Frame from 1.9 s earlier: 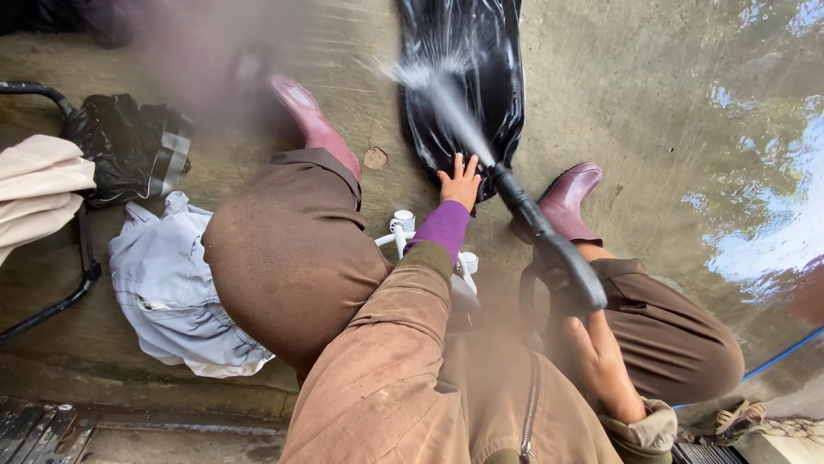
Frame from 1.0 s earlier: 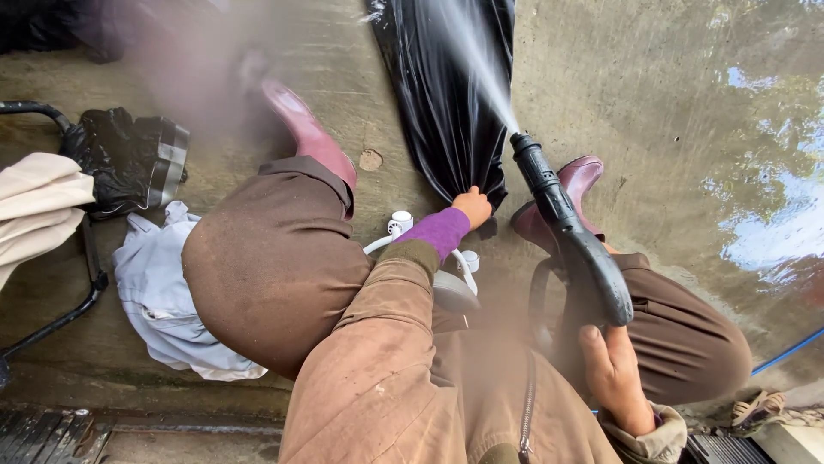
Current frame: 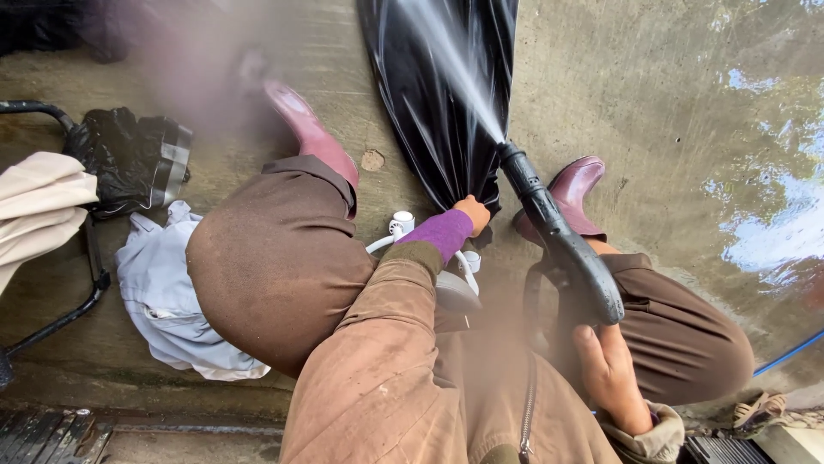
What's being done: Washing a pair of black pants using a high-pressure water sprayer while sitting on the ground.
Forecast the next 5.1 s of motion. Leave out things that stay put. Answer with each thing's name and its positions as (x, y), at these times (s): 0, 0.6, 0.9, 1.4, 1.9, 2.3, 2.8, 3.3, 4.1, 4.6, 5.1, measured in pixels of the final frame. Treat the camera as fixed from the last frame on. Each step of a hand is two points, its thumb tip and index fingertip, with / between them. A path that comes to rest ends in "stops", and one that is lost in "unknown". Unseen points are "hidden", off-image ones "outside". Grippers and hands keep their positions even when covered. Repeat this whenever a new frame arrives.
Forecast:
black pressure washer spray gun: (574, 250) (592, 267) (608, 251) (617, 251) (624, 238) (608, 237) (592, 240) (563, 248) (572, 249) (547, 244) (523, 254)
left hand: (475, 222)/(477, 223) (479, 235)/(480, 235) (479, 244)/(481, 243) (489, 183)/(497, 171) (486, 232)/(476, 209) (480, 233)/(478, 204) (475, 231)/(478, 202) (473, 227)/(479, 202) (456, 170)/(479, 157) (466, 173)/(465, 176) (495, 209)/(494, 198)
right hand: (585, 326)/(588, 290) (603, 331)/(605, 305) (612, 313)/(624, 281) (618, 314)/(627, 285) (626, 309)/(634, 280) (618, 291)/(620, 270) (606, 299)/(610, 273) (580, 310)/(585, 277) (583, 315)/(590, 286) (567, 316)/(559, 311) (547, 313)/(540, 289)

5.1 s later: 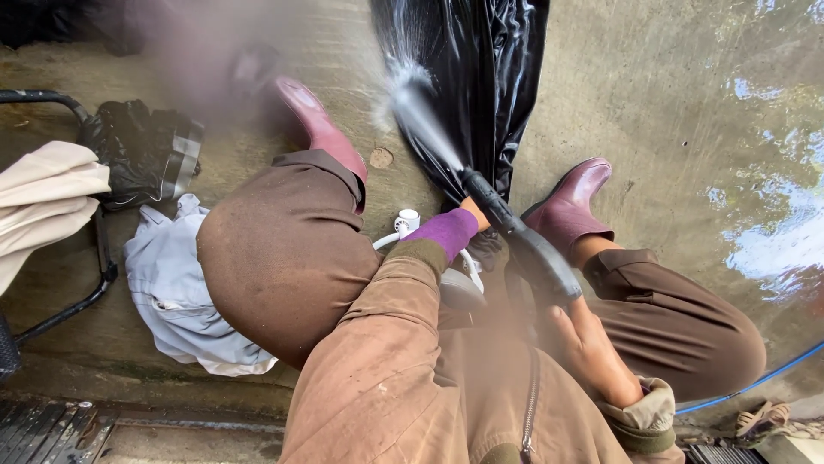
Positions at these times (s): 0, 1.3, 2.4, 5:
black pressure washer spray gun: (530, 250) (615, 254) (606, 234) (515, 202)
shiny wet black pants: (466, 84) (452, 100) (445, 84) (434, 32)
left hand: (500, 209)/(499, 199) (492, 197)/(494, 195) (469, 183)/(496, 175) (432, 57)/outside
right hand: (554, 308)/(547, 285) (623, 311)/(634, 284) (611, 290)/(618, 263) unknown

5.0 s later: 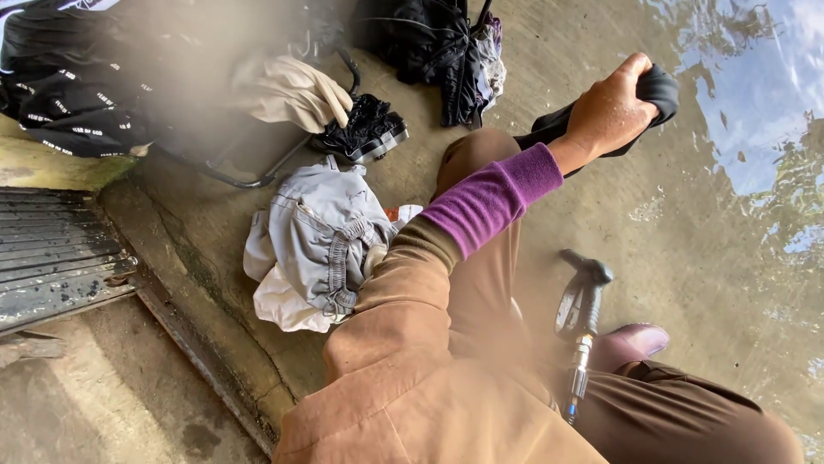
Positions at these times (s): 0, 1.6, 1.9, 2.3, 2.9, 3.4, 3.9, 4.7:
black drawstring shorts: (451, 64) (451, 64) (469, 79) (477, 75) (571, 29) outside outside outside
left hand: (644, 109)/(650, 84) (442, 155)/(449, 148) (458, 124)/(439, 114) (457, 122)/(454, 122) (572, 3)/outside outside outside (704, 121)/(696, 102)

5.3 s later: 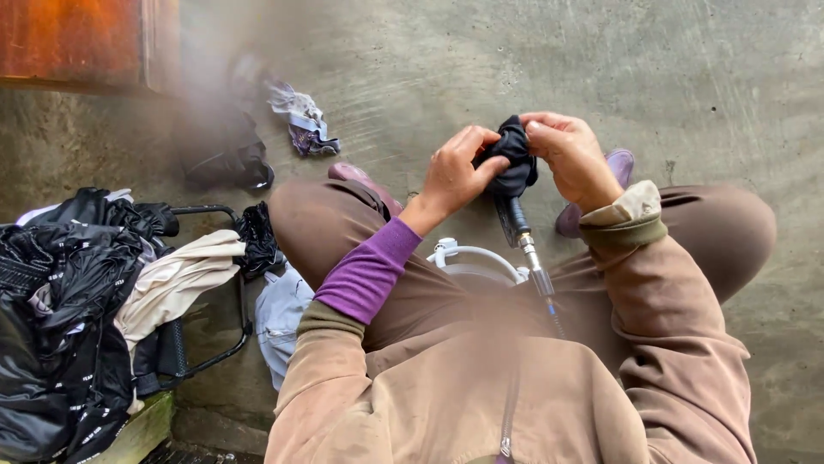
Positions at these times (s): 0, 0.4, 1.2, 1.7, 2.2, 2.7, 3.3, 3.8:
black drawstring shorts: (510, 157) (501, 147) (491, 176) (483, 172) (492, 176) (485, 184) (483, 172) (500, 169)
left hand: (509, 161)/(497, 139) (467, 123)/(484, 109) (468, 123)/(464, 123) (481, 130)/(482, 130) (487, 138)/(495, 140) (482, 148)/(489, 139) (481, 144)/(485, 125) (482, 148)/(497, 140)
right hand: (528, 128)/(519, 118) (528, 136)/(535, 105) (491, 159)/(489, 154) (494, 154)/(496, 144) (500, 147)/(505, 139) (499, 148)/(506, 138) (502, 153)/(500, 142) (512, 150)/(507, 162)

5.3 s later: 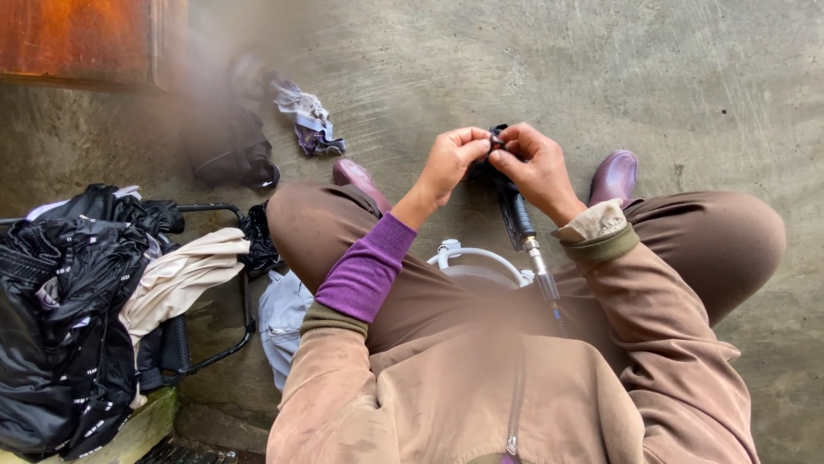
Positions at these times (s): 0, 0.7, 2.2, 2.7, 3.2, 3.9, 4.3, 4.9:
black pressure washer spray gun: (515, 213) (515, 213) (515, 213) (515, 213) (515, 213) (519, 194) (553, 187) (672, 143)
black drawstring shorts: (489, 165) (513, 153) (555, 92) (529, 42) outside (466, 84) (465, 94) (465, 94)
left hand: (491, 144)/(497, 139) (489, 152)/(488, 151) (394, 98)/(382, 85) (345, 4)/outside outside/(303, 11) (428, 129)/(407, 104) (434, 142)/(416, 106) (508, 178)/(516, 157)
right hand: (499, 149)/(499, 142) (542, 139)/(543, 151) (747, 44)/(755, 27) outside outside (513, 197)/(525, 185) (549, 210)/(553, 191) (647, 209)/(654, 202)

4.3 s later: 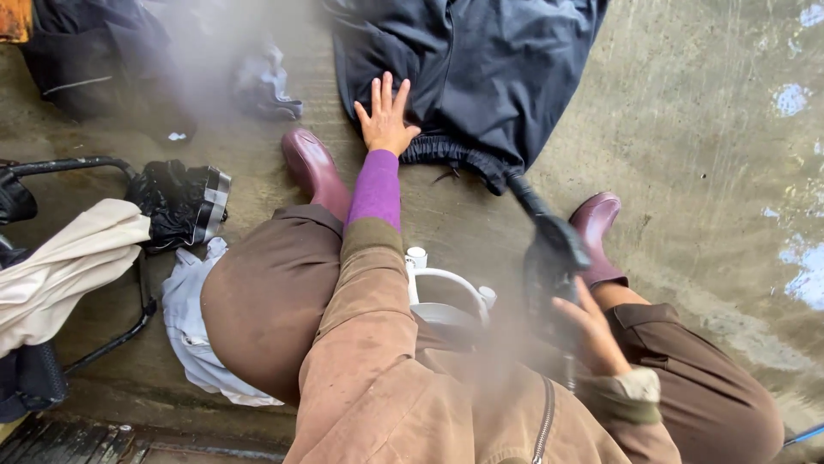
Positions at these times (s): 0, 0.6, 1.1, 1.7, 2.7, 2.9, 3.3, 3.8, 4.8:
black pressure washer spray gun: (556, 258) (720, 311) (611, 301) (596, 291) (579, 301) (590, 298) (590, 297) (665, 317) (643, 337)
black drawstring shorts: (470, 71) (470, 71) (470, 71) (474, 81) (470, 80) (476, 77) (473, 75) (469, 83) (460, 103)
left hand: (417, 131)/(405, 79) (490, 194)/(504, 171) (496, 199)/(504, 180) (491, 203)/(505, 183) (488, 201)/(504, 181) (488, 204)/(504, 183) (492, 198)/(503, 179) (492, 197)/(501, 171) (492, 212)/(506, 193)
right hand: (555, 301)/(556, 266) (683, 386)/(680, 362) (623, 366)/(629, 346) (611, 349)/(617, 330) (606, 363)/(607, 350) (610, 357)/(611, 340) (618, 370)/(618, 366) (671, 379)/(649, 384) (651, 399)/(642, 392)

